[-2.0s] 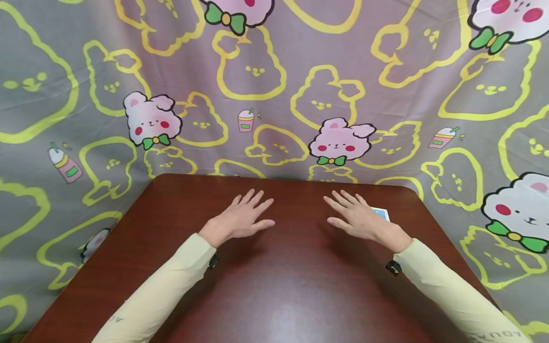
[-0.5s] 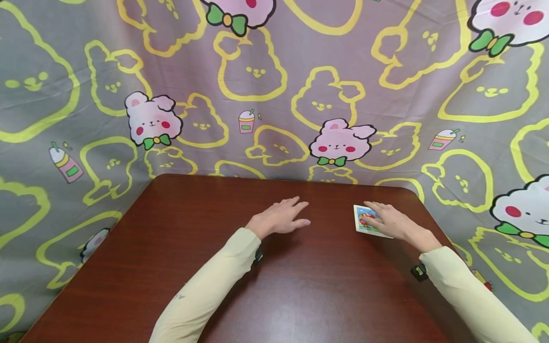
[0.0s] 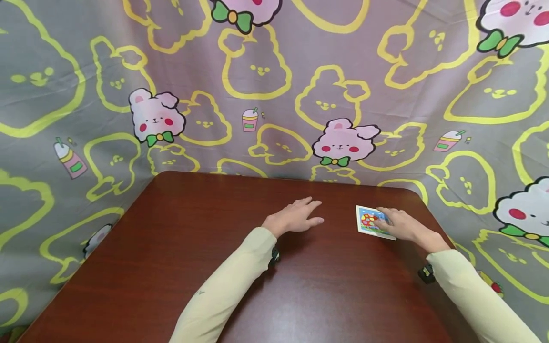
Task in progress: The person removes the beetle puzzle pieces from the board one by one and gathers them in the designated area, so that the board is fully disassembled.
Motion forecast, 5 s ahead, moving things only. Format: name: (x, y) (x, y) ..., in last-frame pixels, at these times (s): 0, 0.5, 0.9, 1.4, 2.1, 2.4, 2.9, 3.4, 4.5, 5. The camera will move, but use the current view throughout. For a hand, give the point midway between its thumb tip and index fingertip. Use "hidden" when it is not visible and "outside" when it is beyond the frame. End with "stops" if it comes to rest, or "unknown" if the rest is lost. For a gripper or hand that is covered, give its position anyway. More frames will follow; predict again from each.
white-framed beetle puzzle board: (373, 222) (376, 222) (373, 224) (363, 230) (356, 232) (351, 230) (344, 231) (333, 229) (292, 226) (290, 226)
left hand: (322, 211) (331, 212) (336, 217) (340, 225) (342, 231) (339, 230) (328, 230) (318, 230) (277, 227) (275, 228)
right hand: (376, 217) (386, 230) (384, 232) (372, 235) (367, 238) (362, 233) (355, 233) (348, 237) (307, 235) (302, 229)

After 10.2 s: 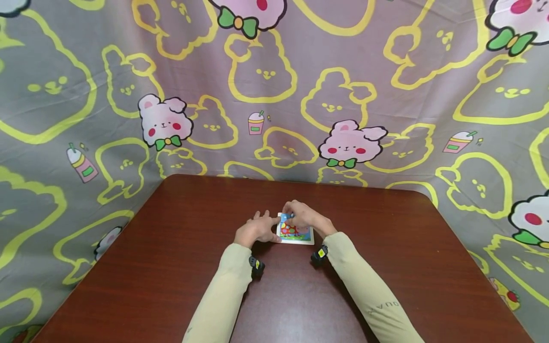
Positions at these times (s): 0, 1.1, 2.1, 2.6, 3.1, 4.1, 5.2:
blue puzzle piece with red-yellow corner: (287, 217) (294, 215) (321, 216) (328, 217) (330, 219) (331, 219) hidden
right hand: (284, 219) (292, 216) (319, 218) (329, 218) (330, 218) (312, 208) (298, 217)

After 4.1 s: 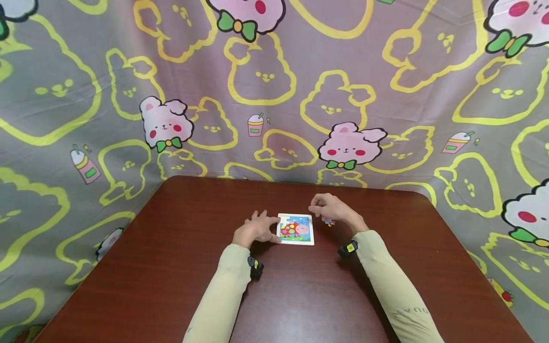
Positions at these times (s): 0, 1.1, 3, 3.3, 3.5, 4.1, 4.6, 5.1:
blue sky edge puzzle piece: (295, 219) (295, 219) (294, 218) (293, 218) (294, 218) (293, 218) (294, 217) (307, 216)
right hand: (310, 210) (297, 219) (295, 222) (295, 220) (294, 220) (295, 222) (295, 219) (310, 218)

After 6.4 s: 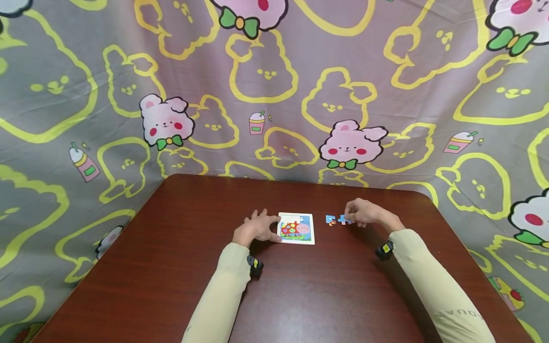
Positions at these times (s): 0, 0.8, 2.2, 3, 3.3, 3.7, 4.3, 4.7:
right hand: (347, 218) (347, 220) (314, 211) (307, 220) stops

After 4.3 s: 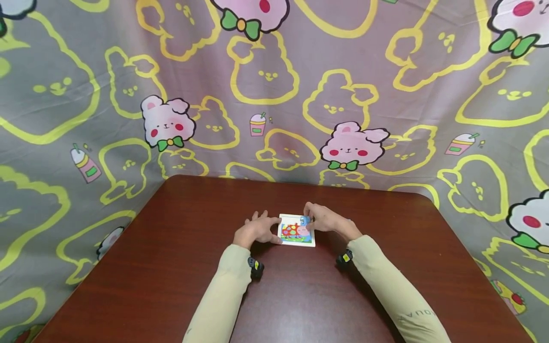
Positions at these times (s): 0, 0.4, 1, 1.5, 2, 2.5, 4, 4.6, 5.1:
blue sky corner puzzle piece: (305, 220) (305, 220) (305, 219) (316, 220) (330, 220) (349, 223) (362, 224) (362, 225) hidden
right hand: (305, 222) (305, 222) (305, 218) (316, 216) (330, 218) (350, 219) (363, 223) (347, 212) (326, 211)

